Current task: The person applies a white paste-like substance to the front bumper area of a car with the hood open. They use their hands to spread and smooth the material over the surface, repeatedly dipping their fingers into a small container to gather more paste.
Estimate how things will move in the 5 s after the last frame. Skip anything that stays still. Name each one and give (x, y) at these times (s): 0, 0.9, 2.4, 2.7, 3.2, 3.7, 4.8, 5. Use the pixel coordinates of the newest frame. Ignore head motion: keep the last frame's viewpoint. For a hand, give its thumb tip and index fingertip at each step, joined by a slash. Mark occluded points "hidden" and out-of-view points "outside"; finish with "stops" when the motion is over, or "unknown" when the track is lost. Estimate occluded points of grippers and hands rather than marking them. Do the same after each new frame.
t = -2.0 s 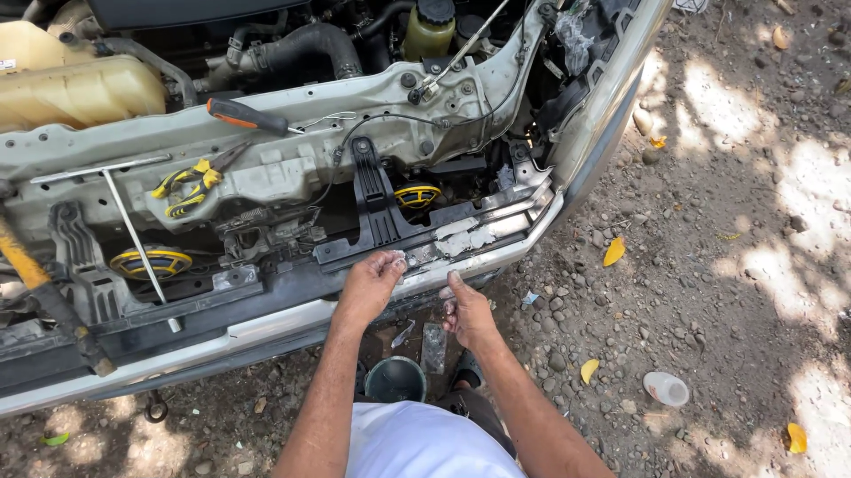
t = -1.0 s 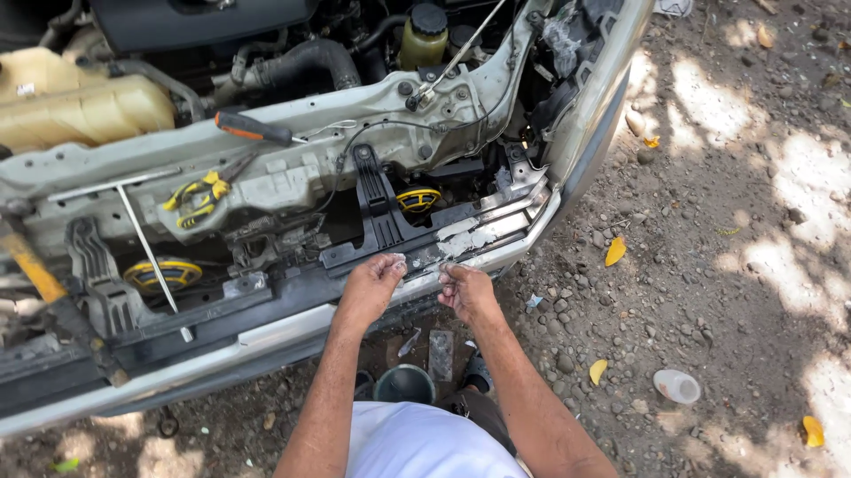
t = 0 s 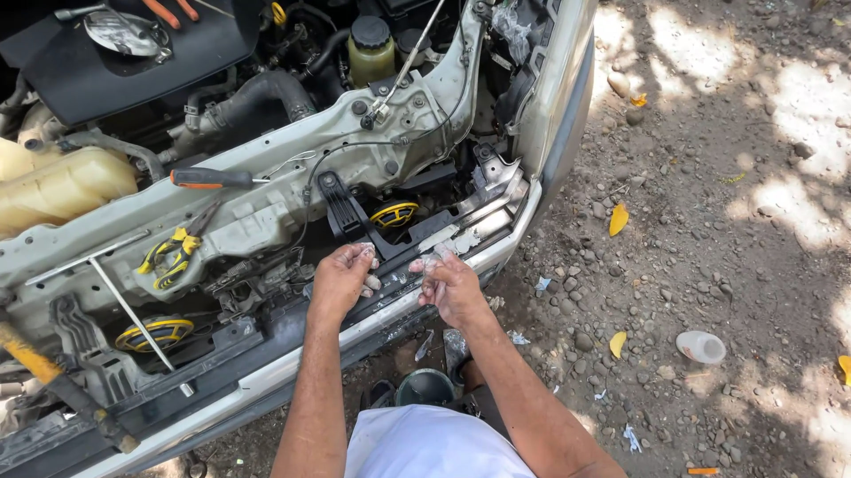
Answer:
right hand: (429, 271)/(433, 255) (441, 265)/(450, 237) (442, 276)/(451, 236) (439, 274)/(442, 240) (437, 282)/(437, 262) (430, 286)/(431, 265) (427, 297)/(428, 280) (439, 294)/(438, 281)

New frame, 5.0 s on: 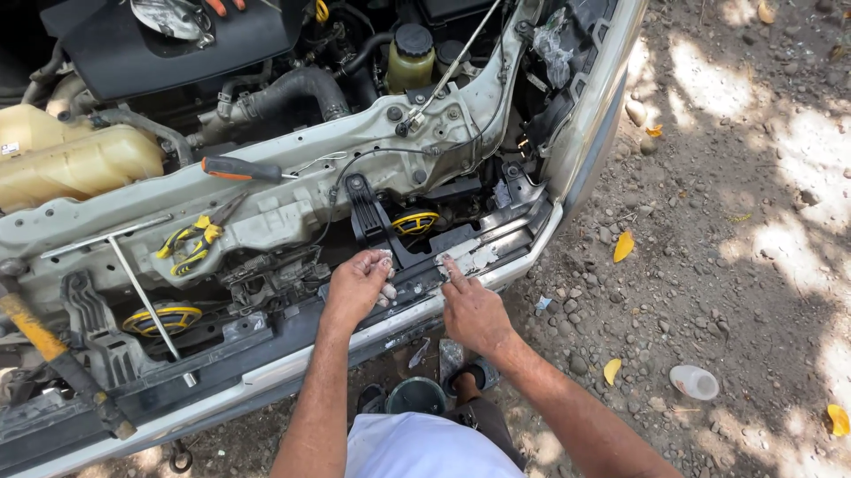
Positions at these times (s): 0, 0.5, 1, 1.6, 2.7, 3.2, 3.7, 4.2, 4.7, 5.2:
right hand: (451, 302)/(451, 289) (481, 291)/(479, 282) (454, 283)/(484, 255) (446, 287)/(476, 245) (462, 284)/(481, 250) (472, 272)/(468, 246) (473, 274)/(463, 253) (465, 271)/(458, 256) (461, 271)/(455, 251) (458, 277)/(448, 256)

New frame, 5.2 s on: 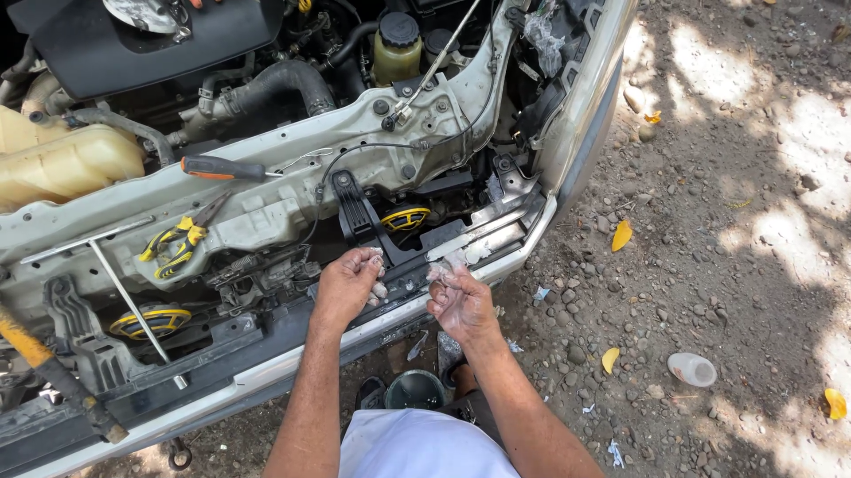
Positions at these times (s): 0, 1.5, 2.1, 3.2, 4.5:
right hand: (453, 277)/(442, 255) (453, 249)/(452, 258) (449, 251)/(447, 260) (432, 281)/(439, 260) (443, 272)/(443, 253)

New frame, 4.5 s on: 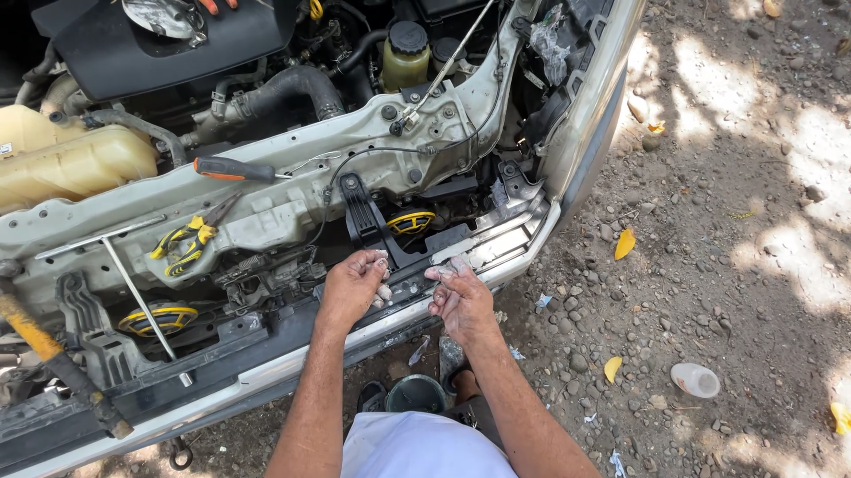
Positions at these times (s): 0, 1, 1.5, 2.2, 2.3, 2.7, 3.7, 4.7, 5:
right hand: (448, 276)/(448, 257) (461, 273)/(455, 264) (452, 274)/(452, 269) (445, 283)/(439, 270) (445, 280)/(438, 269) (469, 265)/(463, 267) (492, 256)/(481, 257) (464, 283)/(484, 245) (449, 295)/(472, 245)

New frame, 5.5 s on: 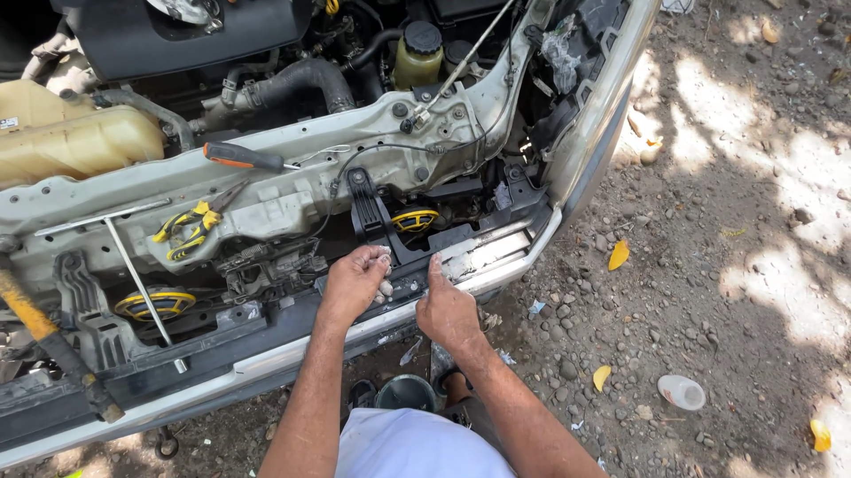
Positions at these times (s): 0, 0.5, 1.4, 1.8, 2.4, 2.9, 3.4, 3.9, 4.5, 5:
right hand: (426, 299)/(442, 255) (475, 288)/(451, 251) (483, 281)/(470, 240) (481, 277)/(478, 238) (488, 261)/(489, 237) (464, 274)/(480, 238) (461, 275)/(476, 241) (435, 291)/(443, 254) (476, 303)/(472, 257) (458, 289)/(463, 252)

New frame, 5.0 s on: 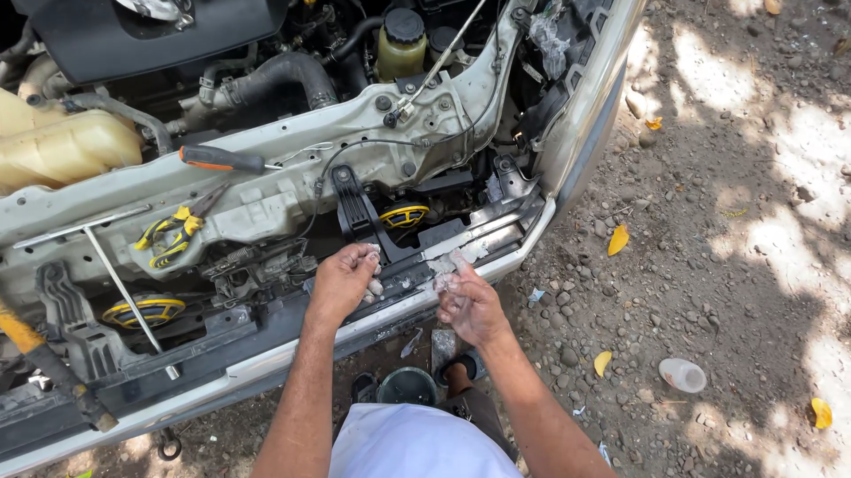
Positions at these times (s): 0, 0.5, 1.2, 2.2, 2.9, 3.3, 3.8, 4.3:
left hand: (375, 258)/(378, 254) (375, 258)/(379, 253) (376, 258)/(380, 252) (378, 259)/(381, 252) (377, 260)/(380, 254) (375, 258)/(379, 253) (388, 269)/(390, 262) (451, 326)/(446, 282)
right hand: (452, 289)/(456, 249) (461, 276)/(448, 261) (448, 282)/(437, 259) (428, 300)/(455, 256) (485, 290)/(484, 241) (462, 309)/(460, 257) (454, 311)/(434, 263) (472, 292)/(454, 249)

